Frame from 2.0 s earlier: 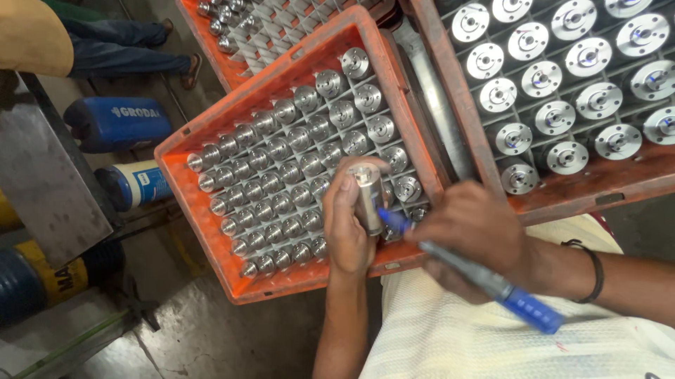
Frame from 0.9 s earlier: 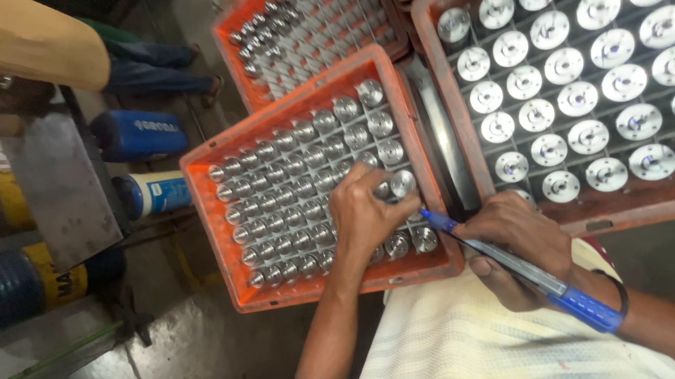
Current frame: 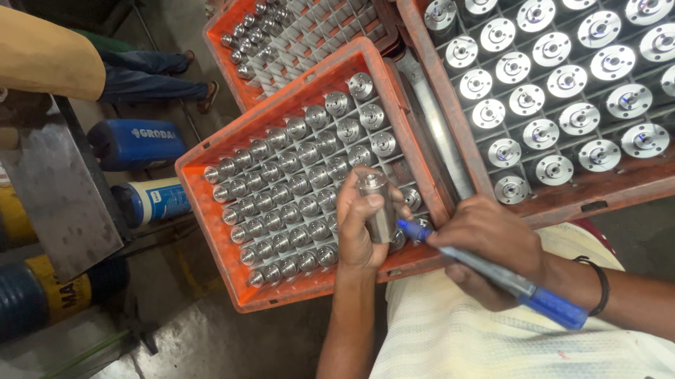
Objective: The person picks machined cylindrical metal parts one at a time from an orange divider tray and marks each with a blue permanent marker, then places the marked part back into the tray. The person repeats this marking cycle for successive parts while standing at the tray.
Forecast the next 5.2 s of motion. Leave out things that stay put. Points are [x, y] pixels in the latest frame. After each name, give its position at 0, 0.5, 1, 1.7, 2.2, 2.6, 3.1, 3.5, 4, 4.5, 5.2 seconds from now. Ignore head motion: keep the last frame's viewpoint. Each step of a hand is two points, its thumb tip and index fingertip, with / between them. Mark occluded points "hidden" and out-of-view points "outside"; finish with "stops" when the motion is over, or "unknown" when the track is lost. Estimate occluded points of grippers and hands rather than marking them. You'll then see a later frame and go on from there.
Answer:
blue permanent marker: [494, 274] [524, 254] [485, 300] [496, 296] [514, 265] [466, 302] [457, 289] [471, 261] [475, 254] [455, 269] [471, 259]
steel cylindrical part: [377, 207] [397, 172] stops
steel cylindrical part: [410, 199] [410, 199] [369, 210] [389, 220] [409, 198] stops
steel cylindrical part: hidden hidden hidden hidden [351, 190] [323, 216] [362, 218] [339, 201] [352, 191] stops
steel cylindrical part: [337, 167] [337, 167] [337, 167] [337, 167] [337, 167] [337, 167] [337, 167] [337, 167] [339, 168] [363, 209] [331, 180]
left hand: [377, 193]/[381, 178] [400, 201]/[385, 186] [340, 186]/[383, 172] [387, 205]/[391, 192] [366, 207]/[337, 192] [309, 203]/[328, 180] [358, 205]/[362, 187] [344, 203]/[327, 185] [349, 176]/[323, 163] [335, 194]/[366, 183] [343, 185]/[322, 166]
right hand: [441, 269]/[431, 248] [472, 243]/[465, 223] [446, 279]/[437, 259] [451, 283]/[439, 264] [465, 254]/[457, 231] [428, 283]/[416, 264] [418, 274]/[407, 259] [426, 252]/[418, 233] [432, 245]/[426, 224] [414, 264]/[401, 253] [425, 251]/[417, 228]

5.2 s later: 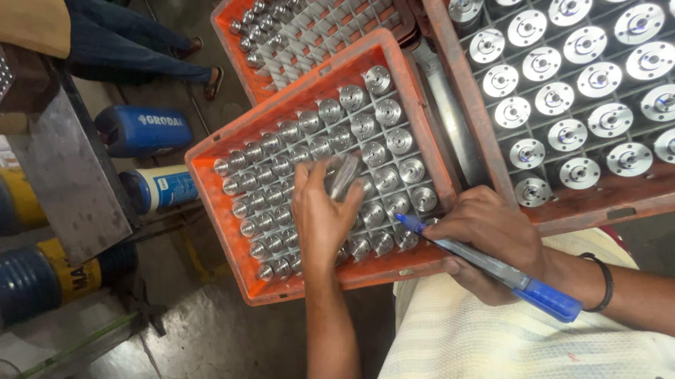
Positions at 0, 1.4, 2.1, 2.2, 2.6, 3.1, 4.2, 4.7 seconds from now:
blue permanent marker: [489, 265] [489, 269] [523, 252] [503, 268] [497, 280] [508, 274] [481, 282] [501, 270]
steel cylindrical part: [374, 153] [359, 174] [364, 131] [365, 124] stops
steel cylindrical part: [399, 141] [399, 141] [369, 150] [357, 159] [390, 192] [377, 163] [400, 141] [400, 141]
steel cylindrical part: [388, 112] [388, 112] [388, 112] [388, 112] [388, 112] [388, 112] [393, 184] [371, 155]
left hand: [355, 183]/[335, 162] [371, 174]/[365, 163] [378, 154]/[362, 128] [340, 156]/[362, 133] [362, 170]/[401, 161] [392, 162]/[383, 148] [374, 164]/[407, 153] [385, 151]/[377, 139]
right hand: [442, 255]/[434, 231] [445, 256]/[435, 237] [466, 241]/[462, 218] [454, 254]/[447, 231] [453, 262]/[443, 241] [457, 263]/[450, 243] [445, 256]/[440, 240] [453, 257]/[445, 233]

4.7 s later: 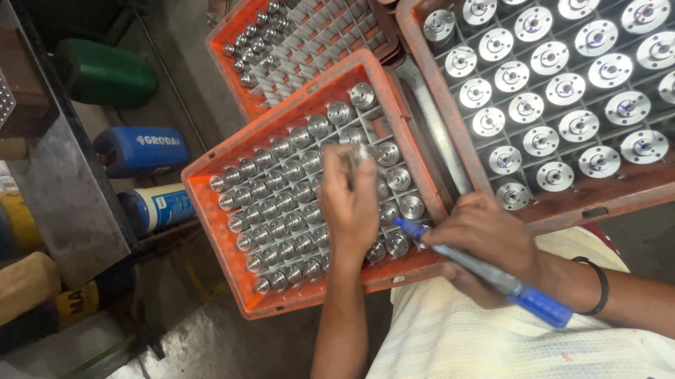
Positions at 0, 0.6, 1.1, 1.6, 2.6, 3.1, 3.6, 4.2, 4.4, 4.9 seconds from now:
blue permanent marker: [485, 271] [494, 250] [498, 245] [465, 278] [482, 248] [461, 270] [465, 272] [480, 250] [464, 280] [460, 280]
steel cylindrical part: [360, 166] [374, 126] stops
steel cylindrical part: [362, 96] [362, 96] [316, 114] [377, 192] [362, 97] stops
steel cylindrical part: [339, 113] [339, 113] [339, 113] [339, 113] [332, 118] [376, 192] [366, 188] [340, 112] stops
steel cylindrical part: [352, 138] [352, 138] [352, 138] [352, 138] [352, 138] [352, 138] [352, 138] [342, 145] [319, 178] [373, 198]
left hand: [372, 162]/[365, 151] [363, 122]/[346, 101] [311, 130]/[276, 103] [352, 175]/[382, 165] [340, 121]/[316, 111] [350, 176]/[384, 167] [355, 170]/[360, 157] [351, 150]/[325, 133] [299, 169]/[321, 146] [367, 186]/[371, 170]
right hand: [440, 260]/[431, 238] [447, 237]/[440, 215] [450, 235]/[443, 214] [429, 257]/[419, 241] [441, 234]/[434, 215] [425, 252]/[415, 238] [426, 254]/[417, 237] [436, 239]/[429, 219] [426, 259]/[416, 242] [427, 262]/[418, 243]

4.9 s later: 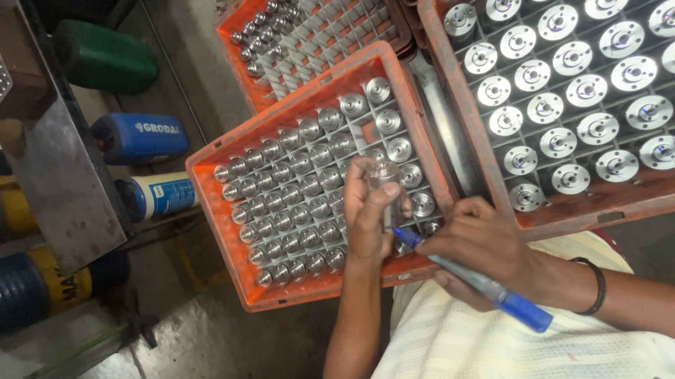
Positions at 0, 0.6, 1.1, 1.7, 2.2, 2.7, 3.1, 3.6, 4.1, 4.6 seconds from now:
blue permanent marker: [472, 279] [491, 250] [466, 284] [487, 264] [484, 252] [475, 260] [500, 267] [500, 266] [471, 287] [482, 269]
steel cylindrical part: [384, 194] [363, 133] stops
steel cylindrical part: [342, 144] [341, 145] [332, 177] [377, 198] [341, 144] stops
steel cylindrical part: [330, 118] [330, 118] [330, 118] [330, 118] [328, 118] [307, 163] [341, 175] [305, 181] [370, 208] [372, 204]
left hand: [380, 182]/[383, 165] [355, 160]/[330, 136] [307, 163]/[330, 141] [374, 187]/[375, 171] [338, 144]/[318, 126] [280, 143]/[302, 115] [370, 185]/[322, 150] [291, 195]/[278, 179] [335, 188]/[366, 170] [366, 193]/[371, 176]
right hand: [439, 261]/[431, 241] [449, 239]/[441, 218] [431, 260]/[421, 242] [431, 263]/[425, 241] [439, 243]/[433, 221] [435, 247]/[428, 226] [453, 254]/[445, 233] [454, 256]/[445, 234] [426, 270]/[419, 251] [430, 263]/[420, 249]

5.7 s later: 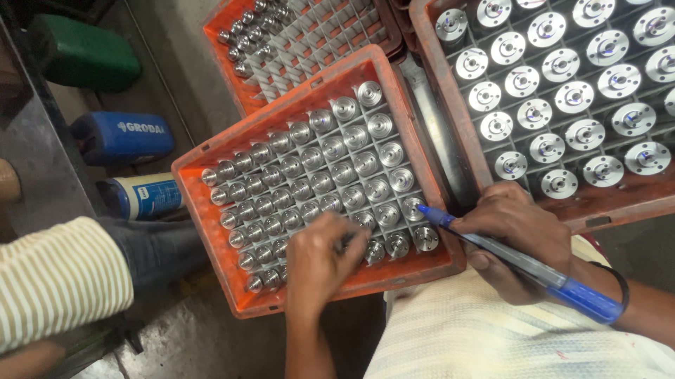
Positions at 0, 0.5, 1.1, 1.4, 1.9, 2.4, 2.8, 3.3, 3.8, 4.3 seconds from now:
blue permanent marker: [520, 262] [511, 272] [461, 295] [458, 309] [492, 279] [509, 278] [478, 317] [482, 294] [526, 275] [543, 266]
steel cylindrical part: [373, 252] [373, 250] [365, 230] [363, 234] [361, 265] hidden hidden hidden hidden hidden
steel cylindrical part: [398, 245] [398, 245] [398, 245] [398, 245] [398, 245] [398, 243] [365, 225] [373, 227] [387, 253] hidden
left hand: [366, 231]/[354, 228] [382, 258]/[363, 243] [336, 215]/[369, 203] [354, 222]/[356, 201] [370, 268]/[359, 244] [409, 255]/[386, 242] [342, 217]/[366, 195] [369, 215]/[371, 198] [397, 250]/[386, 247] [440, 247]/[414, 236]
right hand: [467, 246]/[461, 227] [462, 262]/[455, 237] [418, 289]/[405, 276] [423, 293]/[411, 277] [445, 264]/[436, 249] [460, 266]/[453, 244] [436, 295]/[427, 277] [434, 282]/[425, 265] [477, 268]/[470, 239] [490, 254]/[483, 229]

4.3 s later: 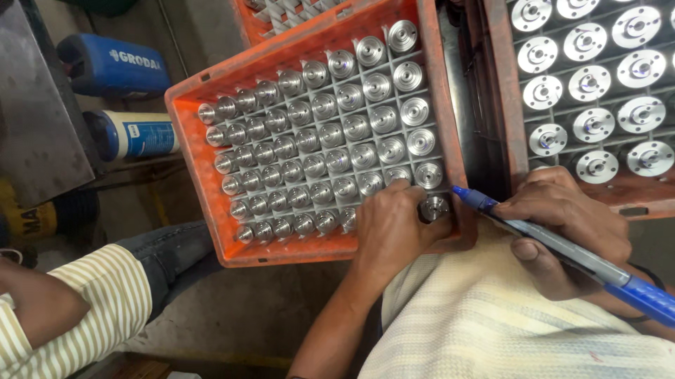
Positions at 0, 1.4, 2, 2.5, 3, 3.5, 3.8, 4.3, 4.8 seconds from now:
blue permanent marker: [570, 253] [543, 273] [667, 254] outside outside outside outside outside hidden
steel cylindrical part: [433, 208] [414, 199] [448, 207] hidden hidden hidden hidden hidden hidden
steel cylindrical part with flat drilled top: [545, 180] [545, 180] [545, 180] [545, 180] [545, 180] hidden hidden hidden [496, 168]
left hand: [449, 222]/[422, 206] [396, 183]/[408, 169] [407, 207]/[406, 187] [531, 176]/[526, 155] [540, 168]/[521, 134] [538, 166]/[500, 135] [481, 172]/[451, 139] [469, 175]/[438, 148] [463, 163]/[476, 124]
right hand: [513, 234]/[507, 206] [488, 269]/[475, 254] [602, 245]/[577, 218] [666, 225]/[653, 193] outside outside unknown

